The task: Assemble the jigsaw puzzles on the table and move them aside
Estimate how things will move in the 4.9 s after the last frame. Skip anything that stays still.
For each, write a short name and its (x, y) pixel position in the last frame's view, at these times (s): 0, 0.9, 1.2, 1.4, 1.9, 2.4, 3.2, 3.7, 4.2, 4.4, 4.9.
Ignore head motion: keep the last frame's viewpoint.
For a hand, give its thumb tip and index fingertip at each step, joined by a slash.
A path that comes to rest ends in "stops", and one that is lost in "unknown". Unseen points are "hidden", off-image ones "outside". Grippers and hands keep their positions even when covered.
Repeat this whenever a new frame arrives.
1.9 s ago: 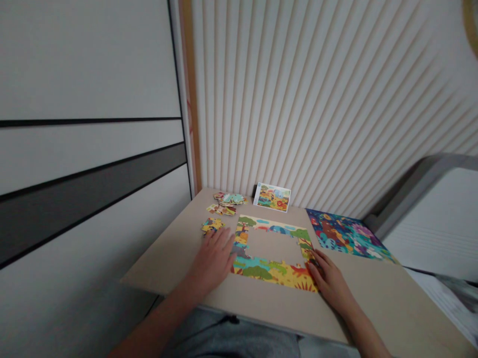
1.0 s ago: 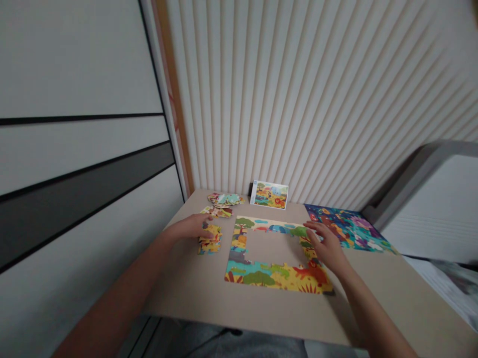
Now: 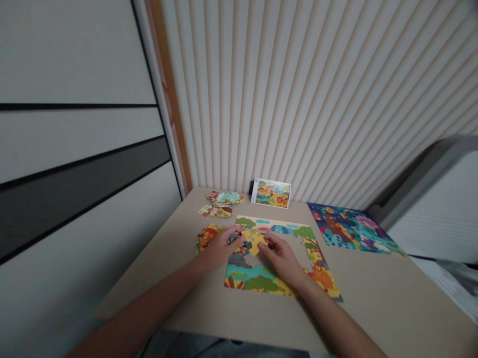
yellow puzzle piece with grass marks: (256, 242) (269, 233) (268, 237) (259, 249) (256, 258) (254, 252) (255, 251) (252, 258) (256, 247) (256, 245) (252, 256)
left hand: (246, 237)/(246, 237) (236, 248)/(231, 253) (240, 252)/(244, 245) (246, 259)/(254, 237) (248, 262)/(246, 258) (245, 247)/(246, 245) (247, 254)/(251, 240) (246, 251)/(251, 246) (250, 258)/(252, 232) (249, 252)/(251, 233) (246, 246)/(251, 244)
right hand: (260, 245)/(256, 241) (278, 233)/(276, 226) (276, 235)/(273, 225) (269, 245)/(265, 230) (264, 250)/(259, 245) (266, 247)/(260, 241) (265, 248)/(264, 247) (262, 256)/(257, 243) (263, 252)/(267, 246) (261, 254)/(261, 247) (263, 252)/(259, 245)

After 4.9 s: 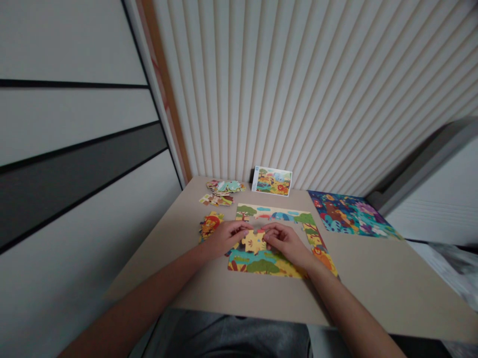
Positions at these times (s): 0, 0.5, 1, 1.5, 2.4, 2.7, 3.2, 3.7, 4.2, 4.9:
yellow puzzle piece with grass marks: (254, 242) (268, 226) (252, 257) (253, 264) (247, 265) stops
red lion puzzle piece: (211, 224) (211, 223) (212, 222) (212, 222) (263, 244) (291, 225) (306, 247) (303, 246) stops
left hand: (248, 232)/(253, 230) (221, 209)/(226, 203) (214, 224)/(211, 215) (214, 224)/(210, 218) (258, 246)/(251, 243) (252, 249)/(257, 243) (254, 263)/(256, 263) (250, 261)/(254, 262) (235, 279)/(238, 279) (213, 230)/(214, 216)
right hand: (265, 237)/(261, 231) (276, 224)/(277, 221) (264, 254)/(262, 250) (263, 257)/(260, 253) (270, 244)/(266, 239) (295, 226)/(293, 220) (311, 242)/(309, 239) (307, 243)/(305, 237) (309, 244)/(304, 245) (311, 243)/(305, 235)

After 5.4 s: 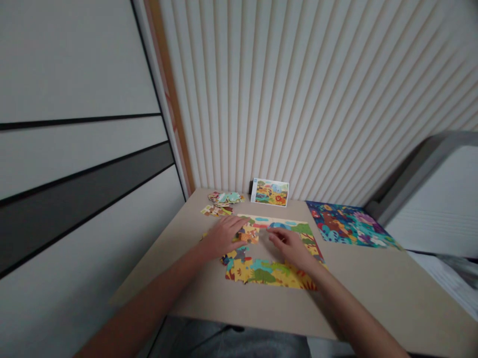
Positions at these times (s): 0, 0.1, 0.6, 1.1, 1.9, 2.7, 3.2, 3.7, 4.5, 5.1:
yellow puzzle piece with grass marks: (241, 271) (241, 271) (241, 271) (241, 271) (241, 271) (267, 243) (268, 237) (271, 237) stops
left hand: (247, 244)/(250, 220) (250, 243)/(253, 220) (238, 237)/(242, 233) (240, 240)/(247, 236) (236, 240)/(248, 236) (236, 239)/(247, 236) (236, 240)/(247, 236) (236, 240)/(247, 236) (235, 240)/(247, 236) (227, 236)/(238, 232)
right hand: (271, 235)/(266, 233) (260, 231)/(258, 231) (259, 232)/(263, 236) (260, 233)/(260, 229) (251, 254)/(248, 247) (272, 233)/(268, 229) (270, 228)/(267, 228) (275, 226)/(272, 222) (278, 229)/(278, 227) (279, 230)/(279, 229)

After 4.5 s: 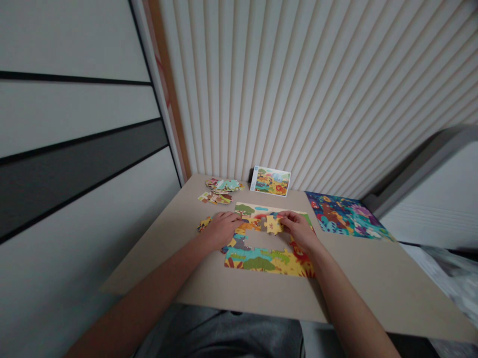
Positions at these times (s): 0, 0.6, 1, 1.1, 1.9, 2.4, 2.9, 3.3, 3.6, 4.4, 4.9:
yellow puzzle piece with grass marks: (273, 225) (272, 224) (274, 220) (274, 220) (265, 265) stops
yellow and blue puzzle piece: (223, 245) (223, 245) (223, 245) (223, 245) (220, 238) (249, 231) (281, 219) (278, 222) (281, 221) (280, 227) (277, 227)
left hand: (234, 228)/(246, 225) (226, 224)/(237, 220) (221, 220)/(232, 216) (219, 217)/(229, 212) (223, 244)/(223, 233) (244, 229)/(241, 226) (240, 234)/(245, 234) (233, 223)/(235, 223) stops
right hand: (279, 219)/(278, 216) (280, 220)/(279, 219) (279, 223)/(276, 214) (278, 223)/(277, 219) (269, 251)/(278, 259) (257, 241)/(255, 240) (290, 214)/(287, 209) (287, 218)/(282, 213) (290, 217)/(286, 214) (286, 224)/(281, 220) (283, 225)/(280, 222)

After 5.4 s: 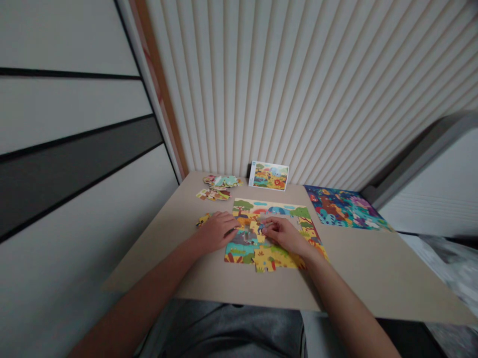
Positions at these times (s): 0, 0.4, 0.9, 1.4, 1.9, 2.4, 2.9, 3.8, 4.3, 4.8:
yellow and blue puzzle piece: (256, 232) (251, 231) (251, 235) (251, 232) (250, 231) (250, 230) (251, 231) (268, 231) (269, 235) (268, 237)
left hand: (236, 231)/(240, 230) (240, 238)/(243, 238) (241, 246)/(250, 243) (236, 239)/(243, 238) (236, 241)/(244, 237) (237, 243)/(250, 239) (236, 237)/(244, 234) (237, 237)/(243, 236) (255, 256)/(263, 247) (257, 267)/(264, 254)
right hand: (262, 230)/(260, 226) (258, 229)/(255, 225) (257, 232)/(255, 228) (258, 235)/(255, 225) (257, 235)/(256, 224) (256, 234)/(255, 224) (257, 235)/(258, 227) (273, 231)/(275, 228) (272, 232)/(273, 229) (273, 236)/(271, 236)

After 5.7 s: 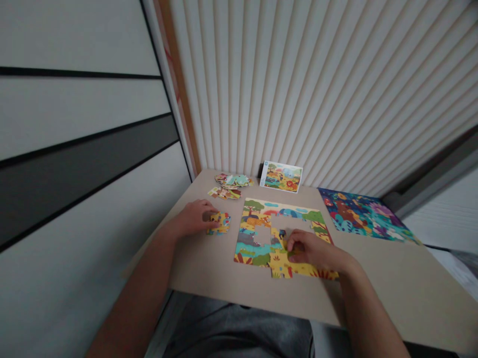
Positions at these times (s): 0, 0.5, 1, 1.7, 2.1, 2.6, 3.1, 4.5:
yellow, gray and teal puzzle piece: (216, 218) (216, 212) (217, 218) (232, 216) (261, 225) (263, 231) (261, 234) (262, 236)
left hand: (218, 223)/(218, 213) (216, 214)/(218, 202) (214, 209)/(217, 212) (231, 208)/(224, 213) (250, 218)/(243, 226) (220, 203)/(223, 199) (228, 213)/(230, 212) (246, 245)/(260, 242)
right hand: (290, 257)/(289, 252) (285, 237)/(283, 238) (283, 235)/(282, 239) (275, 233)/(271, 235) (266, 226)/(264, 231) (272, 228)/(269, 221) (272, 226)/(266, 220) (274, 239)/(273, 239)

